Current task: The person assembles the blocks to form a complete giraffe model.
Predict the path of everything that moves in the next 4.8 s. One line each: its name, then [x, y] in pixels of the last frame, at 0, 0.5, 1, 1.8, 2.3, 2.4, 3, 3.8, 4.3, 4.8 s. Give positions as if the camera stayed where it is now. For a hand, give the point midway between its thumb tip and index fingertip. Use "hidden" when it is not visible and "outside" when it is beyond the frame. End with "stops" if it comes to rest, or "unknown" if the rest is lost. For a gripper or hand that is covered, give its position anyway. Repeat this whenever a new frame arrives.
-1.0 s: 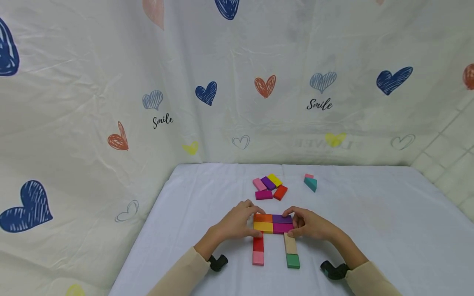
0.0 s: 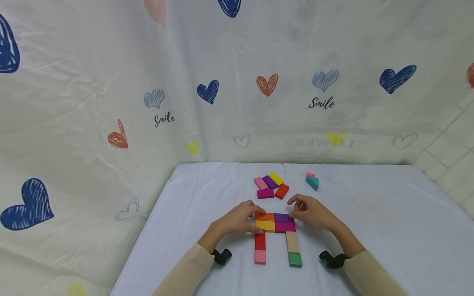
red-orange rectangular block: [282, 192] [282, 192] [284, 191] [299, 202] [306, 212] [307, 214] [302, 218] stops
right hand: [294, 210] [293, 194] [293, 194] [308, 206] [316, 216] [316, 217] [311, 222] [308, 223] [309, 221] [299, 202]

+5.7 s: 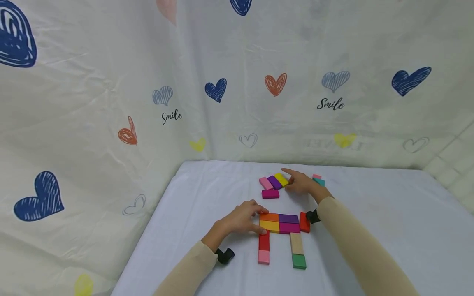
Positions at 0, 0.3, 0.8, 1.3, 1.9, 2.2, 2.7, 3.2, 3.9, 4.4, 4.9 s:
yellow rectangular block: [281, 179] [282, 180] [289, 188] [299, 195] [308, 201] [308, 202] [309, 205] stops
right hand: [290, 179] [289, 182] [296, 190] [308, 197] [317, 203] [317, 203] [320, 206] [318, 206] [318, 207] [318, 206] [306, 195]

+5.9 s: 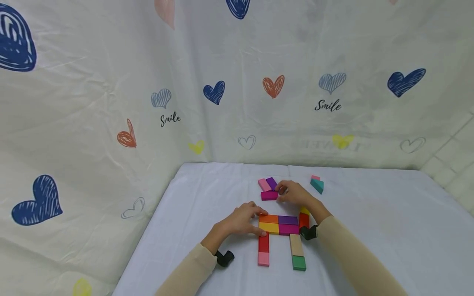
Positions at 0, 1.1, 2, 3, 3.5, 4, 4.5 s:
magenta rectangular block: [270, 196] [301, 188] [309, 191] stops
right hand: [283, 197] [315, 193] [321, 189] [322, 192] stops

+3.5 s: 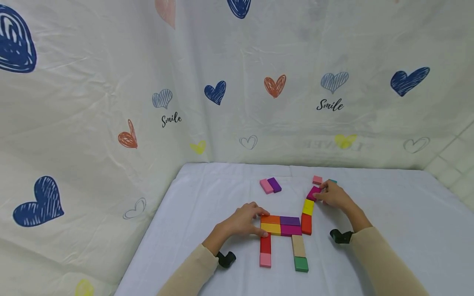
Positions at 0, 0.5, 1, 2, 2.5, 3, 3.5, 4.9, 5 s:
purple rectangular block: [274, 185] [274, 185] [274, 185] [274, 185] [274, 185] [274, 184] [282, 182] [318, 179] [319, 180]
right hand: [325, 194] [324, 194] [323, 194] [310, 183] [285, 183] [281, 185] [290, 183] [327, 181] [329, 181]

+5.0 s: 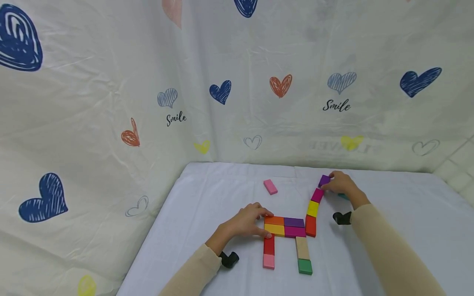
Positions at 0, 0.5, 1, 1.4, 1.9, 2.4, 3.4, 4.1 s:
right hand: [334, 184] [336, 183] [337, 185] [337, 185] [344, 176] [351, 181] [346, 180] [344, 180]

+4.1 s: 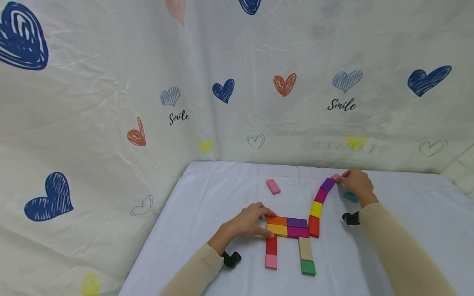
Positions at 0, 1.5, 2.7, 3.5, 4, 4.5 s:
right hand: [348, 180] [355, 175] [369, 190] [364, 193] [368, 188] [364, 191]

